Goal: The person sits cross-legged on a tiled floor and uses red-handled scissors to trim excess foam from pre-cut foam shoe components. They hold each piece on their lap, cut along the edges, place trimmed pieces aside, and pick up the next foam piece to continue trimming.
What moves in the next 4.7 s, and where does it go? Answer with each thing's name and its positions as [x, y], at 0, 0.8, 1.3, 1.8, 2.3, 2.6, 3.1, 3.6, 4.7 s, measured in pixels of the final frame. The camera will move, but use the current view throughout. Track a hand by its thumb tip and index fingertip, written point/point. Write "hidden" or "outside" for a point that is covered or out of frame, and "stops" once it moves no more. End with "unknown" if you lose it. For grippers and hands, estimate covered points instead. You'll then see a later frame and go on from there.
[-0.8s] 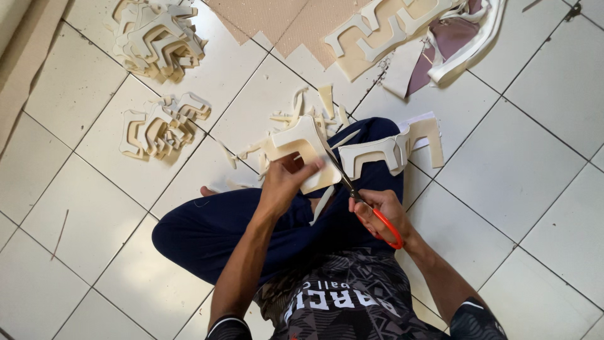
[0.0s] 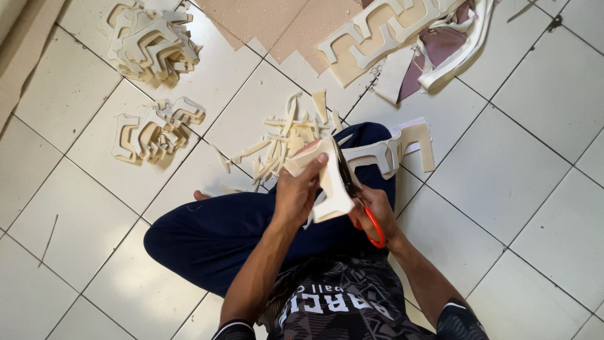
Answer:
red-handled scissors: [359, 200] [363, 190] [319, 209] [305, 201] [314, 197] [322, 200] [328, 198] [322, 199] [386, 208]
U-shaped foam piece: [323, 178] [292, 169] [127, 128] [124, 136] [124, 136] [124, 136] [124, 136] [124, 136] hidden
small bunch of trimmed foam pieces: [125, 136] [125, 136] [125, 136] [125, 136] [125, 136] [120, 120] [125, 133] [107, 115] hidden
left hand: [321, 157]/[321, 146] [300, 164]/[298, 154] [129, 137]/[128, 133] [224, 121]/[217, 119] [148, 114]/[129, 111] [140, 128]/[97, 126] [137, 144]/[122, 139] [129, 123]/[107, 113] [340, 172]/[341, 168]
right hand: [351, 201]/[340, 196] [363, 195]/[355, 203] [314, 203]/[313, 217] [300, 193]/[301, 209] [310, 186]/[307, 205] [321, 188]/[315, 206] [329, 187]/[322, 206] [320, 187]/[315, 206] [382, 205]/[373, 210]

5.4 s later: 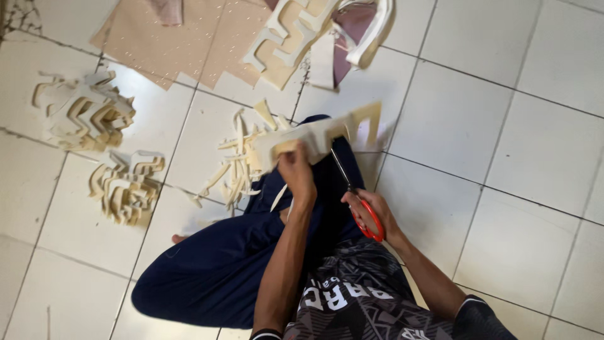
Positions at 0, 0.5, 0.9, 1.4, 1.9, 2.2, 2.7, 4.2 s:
red-handled scissors: [357, 196] [331, 202] [324, 202] [321, 197] [328, 189] [326, 183] [344, 179] [287, 189]
U-shaped foam piece: [288, 144] [265, 164] [261, 172] [263, 178] [259, 177] [257, 168] [298, 154] [202, 181]
foam strip with beige backing: [354, 126] [323, 131] [323, 136] [328, 140] stops
left hand: [297, 141]/[301, 148] [276, 160]/[282, 170] [278, 167]/[283, 180] [282, 175]/[287, 179] [277, 179]/[280, 179] [276, 162]/[278, 162] [312, 154]/[311, 149] [235, 169]/[235, 171]
right hand: [349, 195]/[346, 206] [323, 204]/[319, 205] [314, 201]/[317, 209] [314, 198]/[312, 204] [323, 187]/[324, 198] [322, 179]/[319, 192] [340, 175]/[336, 190] [276, 195]/[279, 197]

